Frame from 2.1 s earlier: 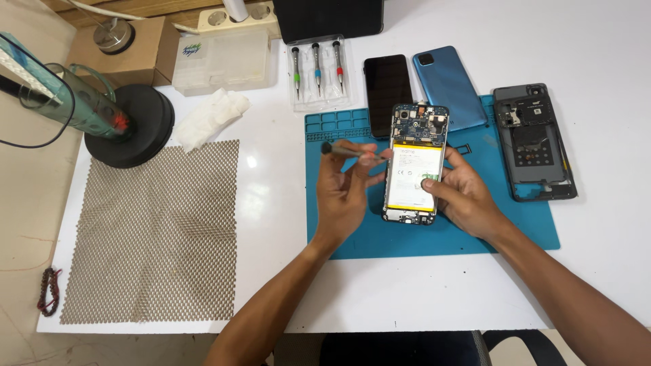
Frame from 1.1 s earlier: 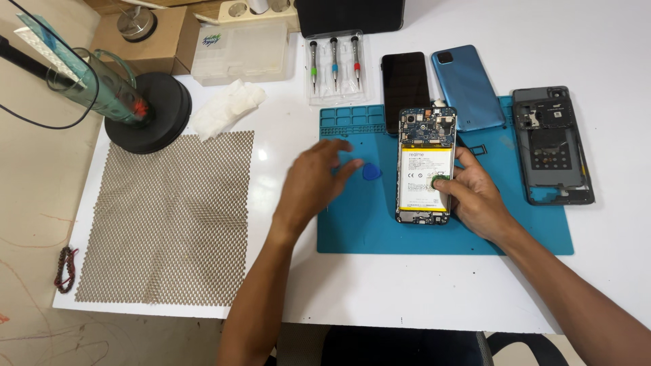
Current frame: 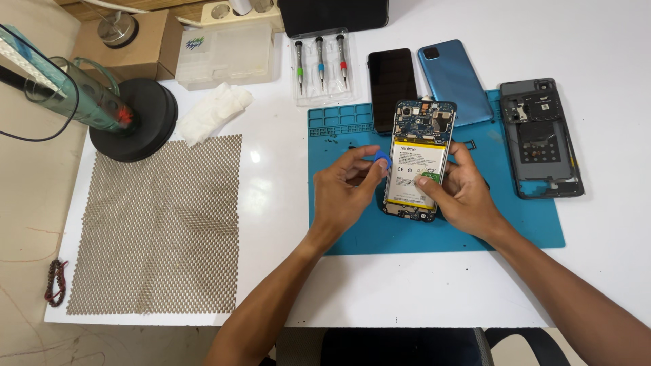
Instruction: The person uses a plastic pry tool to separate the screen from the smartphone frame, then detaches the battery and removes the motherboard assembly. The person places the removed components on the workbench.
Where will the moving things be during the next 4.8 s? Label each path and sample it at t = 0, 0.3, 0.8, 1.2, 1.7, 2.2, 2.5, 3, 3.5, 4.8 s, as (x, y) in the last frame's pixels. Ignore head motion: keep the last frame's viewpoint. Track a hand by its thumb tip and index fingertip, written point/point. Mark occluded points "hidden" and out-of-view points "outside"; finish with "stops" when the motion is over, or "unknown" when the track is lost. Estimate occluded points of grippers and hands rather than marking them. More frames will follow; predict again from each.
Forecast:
phone frame with motherboard: (419, 161) (419, 161) (420, 158) (433, 160) (434, 157) (407, 154) (388, 143) (385, 149) (390, 164) (324, 124)
white and yellow phone battery: (416, 174) (416, 174) (417, 173) (435, 170) (449, 171) (445, 168) (453, 156) (467, 150) (524, 116) (528, 141)
blue plastic pry pick: (382, 160) (383, 161) (382, 161) (403, 173) (373, 170) (377, 167) hidden hidden hidden (370, 180)
left hand: (382, 166)/(377, 149) (385, 166)/(380, 151) (382, 164)/(380, 154) (398, 177)/(401, 169) (380, 172)/(374, 156) (402, 183)/(395, 155) (389, 169)/(380, 145) (380, 172)/(375, 136) (391, 185)/(384, 138) (311, 129)/(319, 103)
right hand: (420, 181)/(428, 153) (420, 181)/(429, 154) (424, 182)/(429, 151) (403, 194)/(437, 142) (428, 183)/(439, 140) (445, 177)/(429, 144) (455, 148)/(438, 141) (489, 145)/(452, 105) (494, 132)/(556, 89) (371, 197)/(377, 170)

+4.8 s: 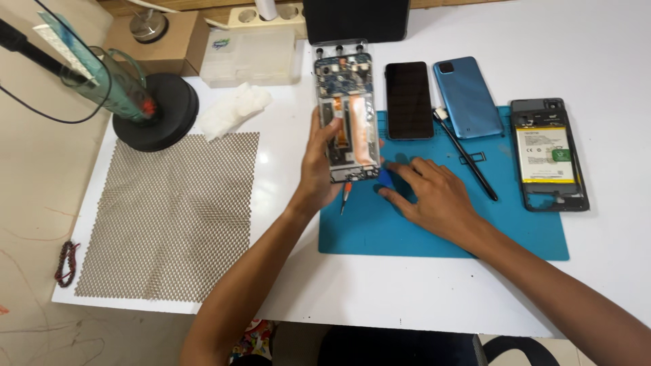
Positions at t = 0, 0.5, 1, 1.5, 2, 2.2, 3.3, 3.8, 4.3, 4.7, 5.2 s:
phone frame with motherboard: (348, 119) (370, 144) (376, 154) (384, 162) (407, 179) (407, 180) (390, 165) (393, 163) (405, 175) (398, 170) (379, 153)
blue plastic pry pick: (386, 179) (396, 181) (418, 164) (445, 143) (424, 156) (424, 156) (452, 147) (453, 174) stops
left hand: (336, 122)/(344, 99) (332, 137)/(367, 122) (342, 145)/(375, 132) (351, 152)/(382, 137) (385, 171)/(407, 156) (391, 175)/(407, 155) (365, 154)/(391, 143) (366, 152)/(397, 144) (377, 162)/(408, 152) (369, 157)/(407, 154) (354, 155)/(382, 138)
right hand: (385, 195)/(393, 170) (395, 195)/(399, 172) (397, 201)/(400, 174) (438, 153)/(443, 135) (430, 158)/(433, 144) (431, 158)/(432, 143) (459, 141)/(460, 127) (450, 161)/(454, 156) (407, 171)/(408, 153) (408, 186)/(414, 180) (374, 221)/(390, 182)

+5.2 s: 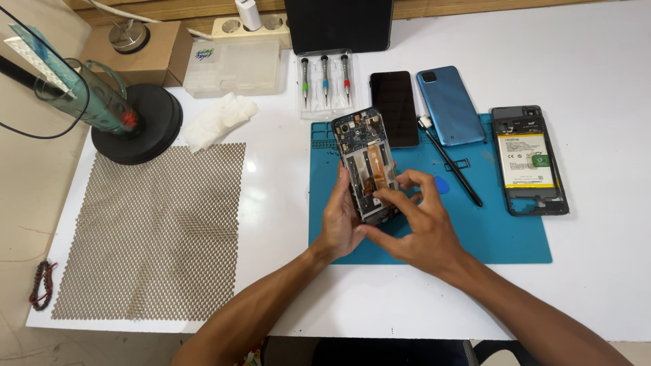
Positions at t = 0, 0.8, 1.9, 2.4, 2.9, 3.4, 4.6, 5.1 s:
phone frame with motherboard: (367, 168) (374, 171) (384, 151) (389, 147) (389, 153) (391, 157) (484, 110) (457, 124)
phone screen panel with orange flex cable: hidden hidden (360, 169) (361, 163) (361, 165) (361, 165) (383, 183) (403, 213)
left hand: (343, 171)/(370, 152) (362, 179)/(354, 141) (373, 189)/(355, 139) (374, 184)/(353, 141) (371, 183)/(354, 145) (369, 181)/(357, 147) (373, 177)/(379, 167) (399, 215)/(377, 199)
right hand: (365, 235)/(379, 196) (382, 225)/(383, 193) (408, 205)/(397, 182) (410, 205)/(403, 180) (405, 218)/(400, 187) (404, 217)/(399, 186) (440, 165)/(495, 118) (419, 180)/(480, 126)

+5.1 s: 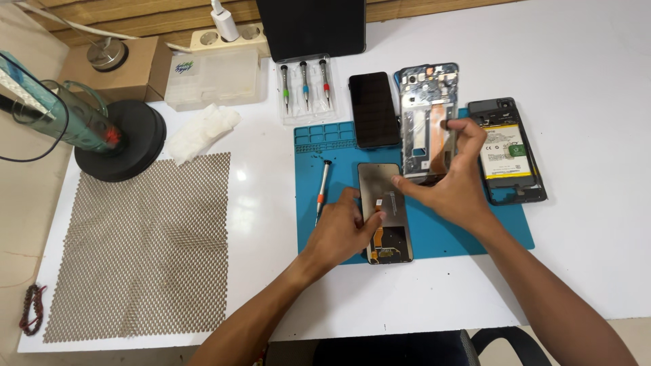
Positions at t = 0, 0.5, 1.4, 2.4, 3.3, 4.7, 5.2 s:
phone frame with motherboard: (428, 123) (395, 145) (377, 160) (376, 164) (374, 168) (365, 155) (394, 186)
phone screen panel with orange flex cable: (384, 212) (386, 252) stops
left hand: (381, 215)/(360, 201) (366, 191)/(366, 167) (363, 190)/(364, 173) (358, 184)/(361, 176) (360, 187)/(362, 175) (356, 183)/(357, 160) (373, 198)/(382, 179)
right hand: (398, 180)/(450, 124) (377, 205)/(418, 146) (396, 181)/(389, 169) (397, 180)/(398, 187) (397, 178)/(385, 173) (393, 182)/(384, 167) (419, 160)/(405, 157)

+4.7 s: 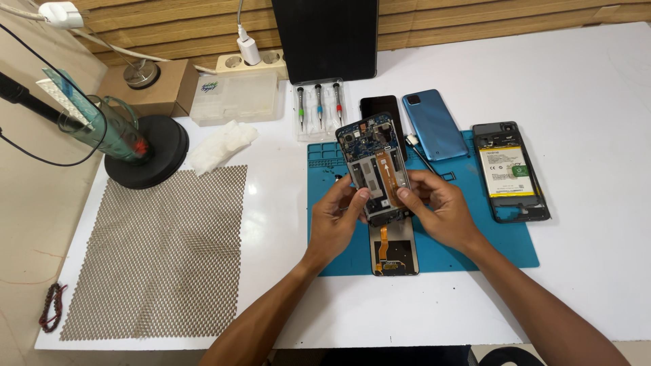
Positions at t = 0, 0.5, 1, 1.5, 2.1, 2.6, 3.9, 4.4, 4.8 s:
phone frame with motherboard: (375, 170) (402, 200) (406, 205) (405, 197) (366, 198) (366, 202) (382, 188) stops
black cleaning brush with white bristles: (423, 159) (423, 159) (423, 159) (423, 159) (423, 159) (443, 172) (422, 133) (446, 139) (424, 152)
left hand: (367, 195)/(368, 173) (382, 210)/(391, 192) (385, 214)/(393, 195) (376, 209)/(392, 197) (360, 195)/(365, 184) (369, 188)/(363, 176) (361, 159)/(402, 155) (367, 156)/(406, 156) (366, 156)/(407, 158)
right hand: (401, 195)/(393, 181) (426, 176)/(413, 173) (426, 178)/(415, 177) (430, 173)/(417, 170) (443, 159)/(439, 154) (440, 188)/(443, 168) (443, 176)/(428, 161) (450, 178)/(431, 166) (442, 190)/(422, 180)

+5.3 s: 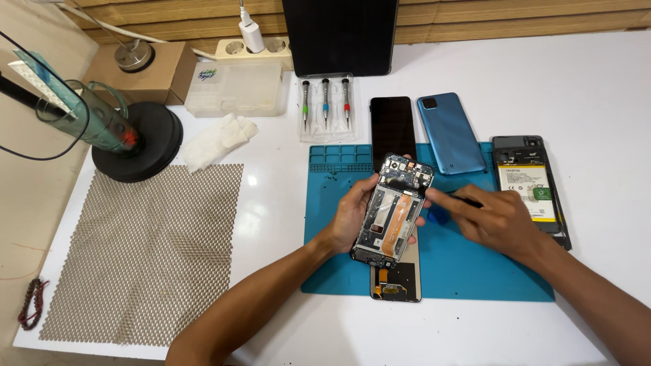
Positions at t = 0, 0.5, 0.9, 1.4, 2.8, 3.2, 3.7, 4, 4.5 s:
phone frame with motherboard: (392, 211) (393, 213) (393, 214) (390, 212) (379, 209) (373, 208) (370, 201) (367, 200) (359, 197)
black cleaning brush with white bristles: (448, 195) (438, 205) (442, 197) (434, 211) (420, 246) (408, 262) (407, 255) (420, 248) (421, 247)
left hand: (374, 175)/(418, 178) (378, 176)/(421, 184) (376, 177)/(420, 185) (350, 169)/(417, 179) (365, 172)/(396, 208) (361, 168)/(389, 193) (347, 164)/(402, 181) (342, 164)/(405, 186) (333, 165)/(399, 176)
right hand: (458, 204)/(432, 193) (449, 212)/(424, 201) (448, 209)/(424, 195) (434, 222)/(414, 208) (426, 247)/(399, 243) (411, 268)/(386, 265) (416, 264)/(396, 255) (433, 254)/(414, 246) (434, 256)/(416, 246)

